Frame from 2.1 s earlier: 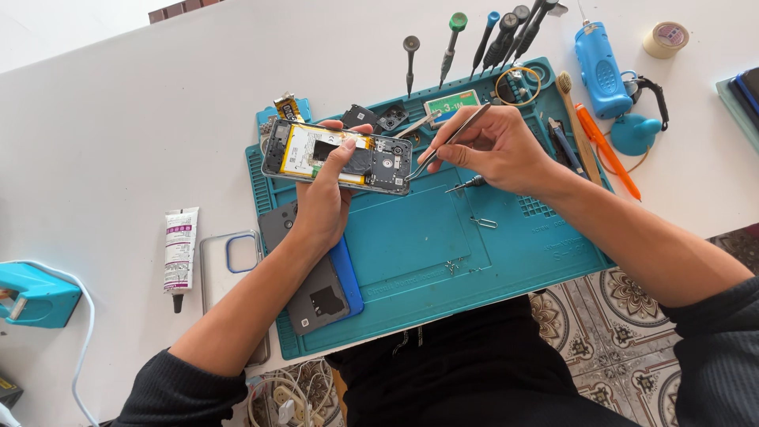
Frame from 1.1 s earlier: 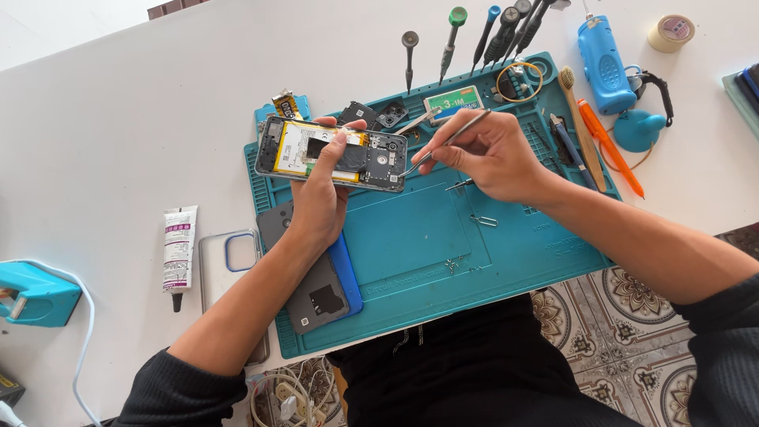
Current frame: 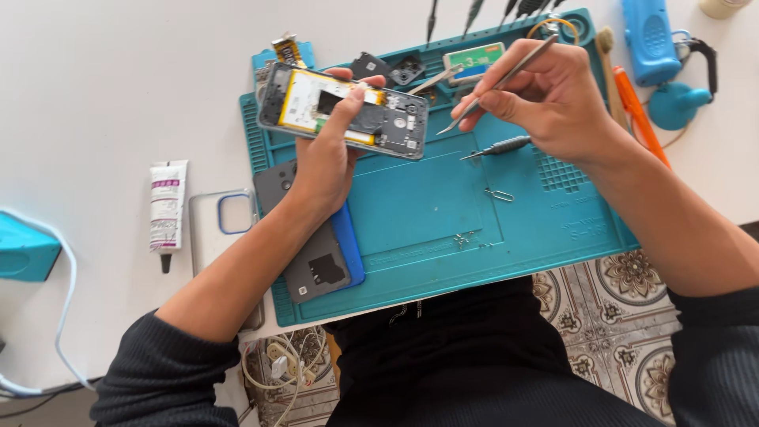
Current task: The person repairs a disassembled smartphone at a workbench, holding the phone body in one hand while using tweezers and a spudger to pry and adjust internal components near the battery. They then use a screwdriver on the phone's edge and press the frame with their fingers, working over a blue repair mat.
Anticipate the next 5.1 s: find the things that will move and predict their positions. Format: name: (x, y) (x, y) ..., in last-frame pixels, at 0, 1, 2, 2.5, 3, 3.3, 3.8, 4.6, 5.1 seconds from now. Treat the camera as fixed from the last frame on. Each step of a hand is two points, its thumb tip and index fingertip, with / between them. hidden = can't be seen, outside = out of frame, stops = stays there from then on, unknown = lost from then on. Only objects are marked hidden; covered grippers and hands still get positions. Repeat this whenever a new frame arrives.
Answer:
opened smartphone with exposed battery: (343, 111) (351, 116) (343, 112) (339, 110) (340, 109) (338, 109) (339, 110) (350, 112) (326, 112)
metal tweezers: (498, 85) (469, 127) (468, 166) (464, 161) (467, 159) (451, 154) (471, 133) (508, 96) (477, 88)
left hand: (356, 93)/(347, 72) (375, 107)/(362, 80) (360, 97)/(347, 76) (352, 90)/(340, 73) (353, 91)/(339, 72) (347, 86)/(338, 72) (339, 80)/(346, 73) (350, 81)/(353, 72) (309, 84)/(321, 72)
right hand: (484, 98)/(485, 95) (459, 146)/(452, 138) (444, 177)/(445, 161) (443, 168)/(447, 158) (448, 166)/(446, 159) (446, 168)/(445, 166) (440, 172)/(446, 175) (489, 98)/(490, 96) (463, 99)/(462, 81)

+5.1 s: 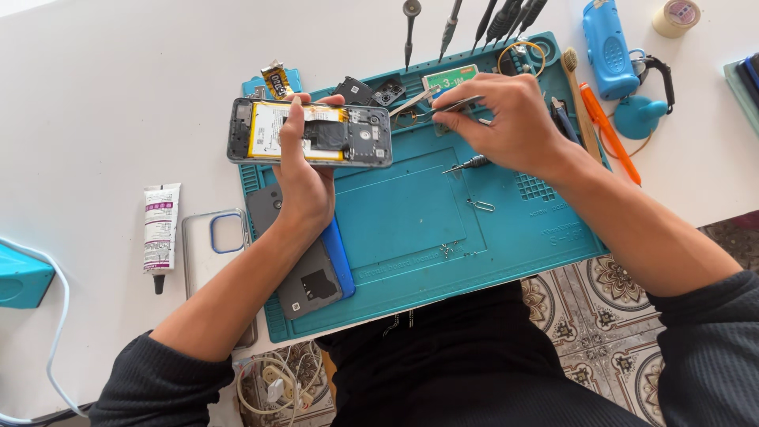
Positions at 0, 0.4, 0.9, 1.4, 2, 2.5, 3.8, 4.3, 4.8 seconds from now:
opened smartphone with exposed battery: (311, 133) (309, 132) (308, 132) (308, 132) (309, 131) (310, 131) (333, 137) (342, 140) (343, 139)
metal tweezers: (451, 107) (442, 105) (444, 101) (447, 95) (443, 91) (438, 98) (455, 191) (430, 160) (427, 164)
left hand: (294, 108)/(305, 96) (290, 104)/(305, 94) (286, 104)/(304, 96) (289, 104)/(307, 96) (290, 102)/(310, 95) (292, 105)/(312, 95) (335, 116)/(344, 101) (354, 127)/(359, 107) (356, 127)/(358, 108)
right hand: (439, 117)/(437, 100) (428, 118)/(424, 105) (432, 111)/(430, 98) (430, 107)/(432, 101) (426, 104)/(430, 100) (422, 108)/(424, 103) (454, 213)/(444, 211) (424, 176)/(412, 164) (420, 180)/(405, 167)

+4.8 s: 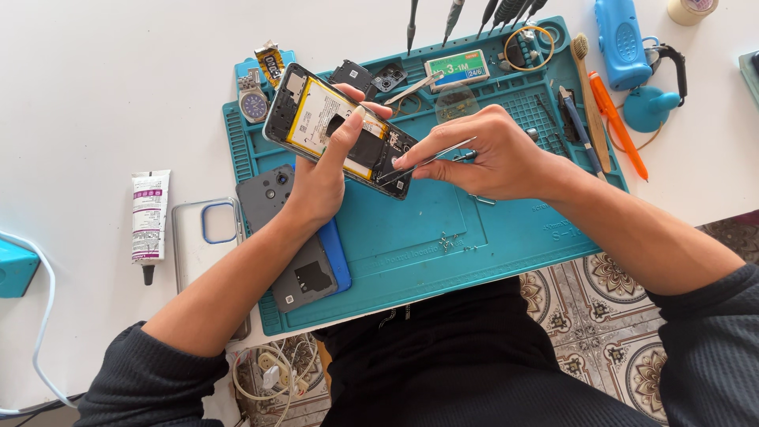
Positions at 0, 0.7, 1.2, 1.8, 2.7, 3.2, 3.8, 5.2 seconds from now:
opened smartphone with exposed battery: (340, 130) (348, 143) (350, 154) (359, 159) (331, 137) (333, 136) (329, 134) (332, 146)
metal tweezers: (428, 159) (418, 160) (416, 165) (424, 156) (441, 169) (433, 163) (433, 160) (496, 95)
left hand: (355, 118)/(356, 97) (367, 136)/(362, 113) (376, 151)/(365, 115) (394, 165)/(380, 123) (328, 120)/(336, 100) (331, 120)/(337, 102) (320, 112)/(332, 99) (261, 136)/(349, 105)
right hand: (421, 175)/(405, 162) (417, 177)/(404, 156) (414, 181)/(398, 170) (418, 174)/(406, 161) (424, 181)/(428, 173) (421, 172)/(427, 170) (421, 168)/(421, 164) (474, 93)/(483, 109)

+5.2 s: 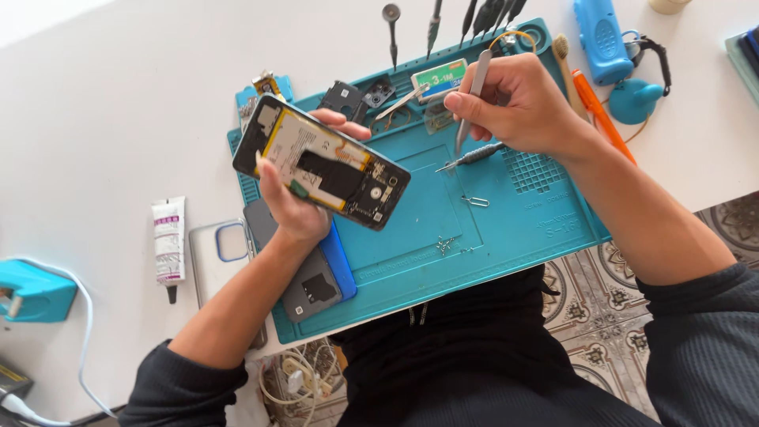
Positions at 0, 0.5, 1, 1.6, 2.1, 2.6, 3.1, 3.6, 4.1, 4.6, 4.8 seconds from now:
opened smartphone with exposed battery: (321, 164) (324, 173) (322, 179) (334, 173) (343, 165) (352, 165) (346, 169) (354, 174) (361, 176) (370, 185) (380, 186)
metal tweezers: (472, 101) (485, 87) (456, 118) (462, 128) (474, 112) hidden hidden hidden hidden (528, 129) (528, 129)
thin clear plastic pry sheet: (439, 117) (439, 117) (439, 117) (439, 117) (439, 117) (439, 117) (441, 140) (443, 141) (448, 142) (452, 142) (455, 138)
left hand: (256, 163)/(335, 124) (261, 176)/(339, 151) (243, 174)/(343, 157) (280, 163)/(350, 139) (367, 178)/(356, 128) (365, 199)/(358, 128) (322, 150)/(371, 119) (374, 187)/(379, 152) (400, 205)/(371, 140) (384, 227)/(370, 139) (404, 230)/(377, 145)
right hand: (451, 101)/(462, 115) (442, 101)/(452, 101) (446, 122)/(436, 105) (446, 129)/(440, 106) (472, 103)/(468, 92) (438, 143)/(439, 99) (440, 154)/(441, 121) (436, 147)/(440, 121) (435, 153)/(441, 114) (441, 150)/(439, 111) (436, 156)/(441, 110)

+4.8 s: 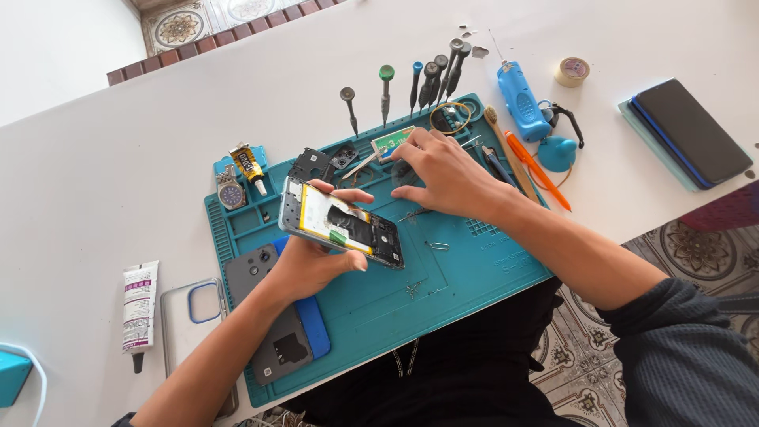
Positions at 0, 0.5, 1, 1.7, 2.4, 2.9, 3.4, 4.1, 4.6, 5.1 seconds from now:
opened smartphone with exposed battery: (342, 223) (340, 234) (335, 190) (364, 222) (322, 236) (320, 236) (321, 235) (326, 235) stops
thin clear plastic pry sheet: (406, 174) (413, 173) hidden hidden (305, 196) (320, 199) (317, 198) (329, 194) (327, 198) (329, 201)
left hand: (366, 263)/(337, 187) (282, 187)/(338, 197) (304, 191)/(296, 175) (364, 236)/(360, 209) (322, 205)/(327, 200) (318, 200)/(325, 201) (318, 201)/(327, 200) (325, 203)/(333, 200) stops
right hand: (395, 197)/(396, 156) (412, 191)/(412, 159) (410, 174)/(409, 158) (391, 206)/(379, 197) (323, 170)/(324, 169) (333, 188)/(331, 194) (332, 183)/(329, 193) (335, 186)/(335, 197) (336, 187)/(336, 200) (334, 193)/(337, 207)

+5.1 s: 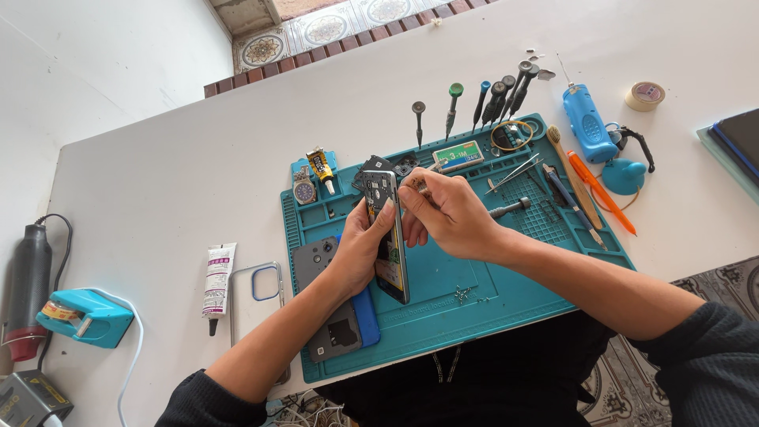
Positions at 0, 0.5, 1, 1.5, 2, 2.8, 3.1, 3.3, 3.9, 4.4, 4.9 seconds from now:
opened smartphone with exposed battery: (387, 236) (384, 235) (390, 221) (393, 214) (390, 219) (384, 235) stops
thin clear plastic pry sheet: (406, 193) (402, 202) (408, 182) (413, 170) (404, 180) (400, 195) (399, 202) (400, 206) (401, 205) (407, 202) (408, 194)
left hand: (388, 204)/(397, 205) (384, 202)/(394, 202) (391, 205)/(394, 196) (406, 220)/(391, 194) (401, 214)/(394, 201) (388, 212)/(394, 204) (376, 201)/(389, 206) (376, 202)/(391, 207) (382, 205)/(395, 204) stops
right hand: (403, 192)/(403, 206) (399, 199)/(399, 216) (404, 178)/(407, 198) (410, 165)/(412, 183) (408, 176)/(412, 194) (401, 192)/(399, 207) (401, 195)/(401, 207) (398, 196)/(398, 209) (399, 197)/(403, 208) (402, 199)/(409, 211) (405, 191)/(410, 203)

